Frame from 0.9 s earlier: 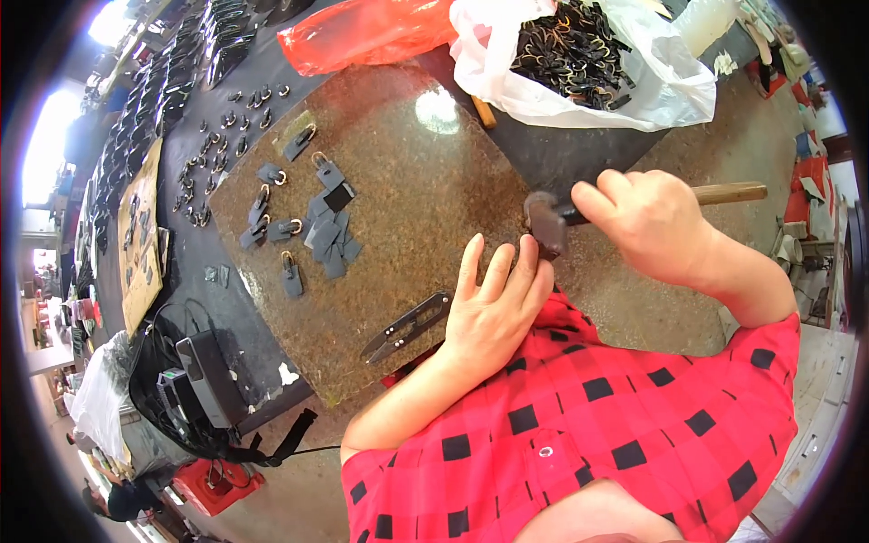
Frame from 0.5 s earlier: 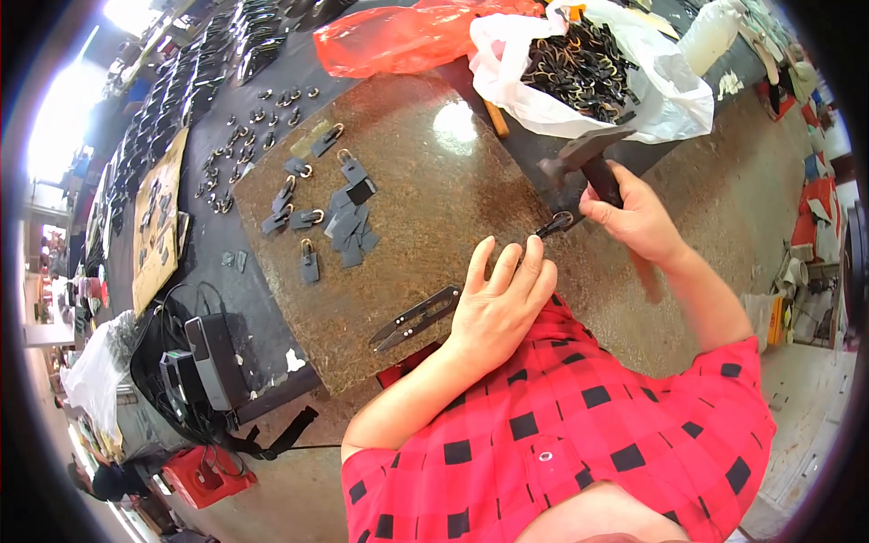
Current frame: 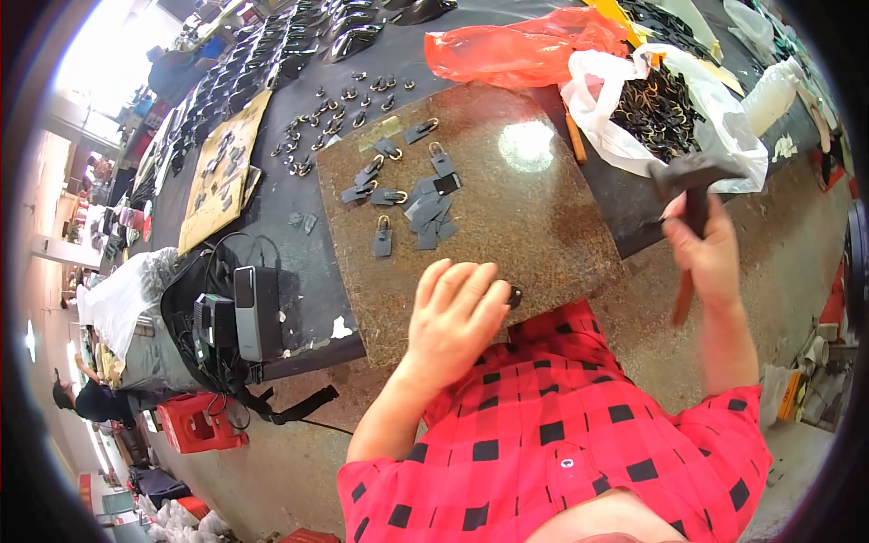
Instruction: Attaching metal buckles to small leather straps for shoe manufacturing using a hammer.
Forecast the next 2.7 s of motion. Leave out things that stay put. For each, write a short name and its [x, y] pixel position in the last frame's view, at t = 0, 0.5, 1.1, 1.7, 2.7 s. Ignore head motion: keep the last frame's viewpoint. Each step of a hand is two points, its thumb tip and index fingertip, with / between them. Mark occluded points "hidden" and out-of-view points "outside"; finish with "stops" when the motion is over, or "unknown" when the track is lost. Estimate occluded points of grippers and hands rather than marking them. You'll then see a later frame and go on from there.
hammer with wooden handle: [695, 221] [660, 181] [588, 193] stops
dark gray strap with metal buckle: [383, 238] [383, 238] [431, 244] [552, 292] [574, 313]
left hand: [501, 313]/[506, 290] [390, 241]/[367, 241] [437, 264]/[420, 237] [543, 297]/[541, 286] [572, 330]/[564, 324]
right hand: [668, 217]/[674, 206] [638, 194]/[636, 166] [545, 209]/[545, 170] [557, 295]/[557, 280] [577, 297]/[574, 285]

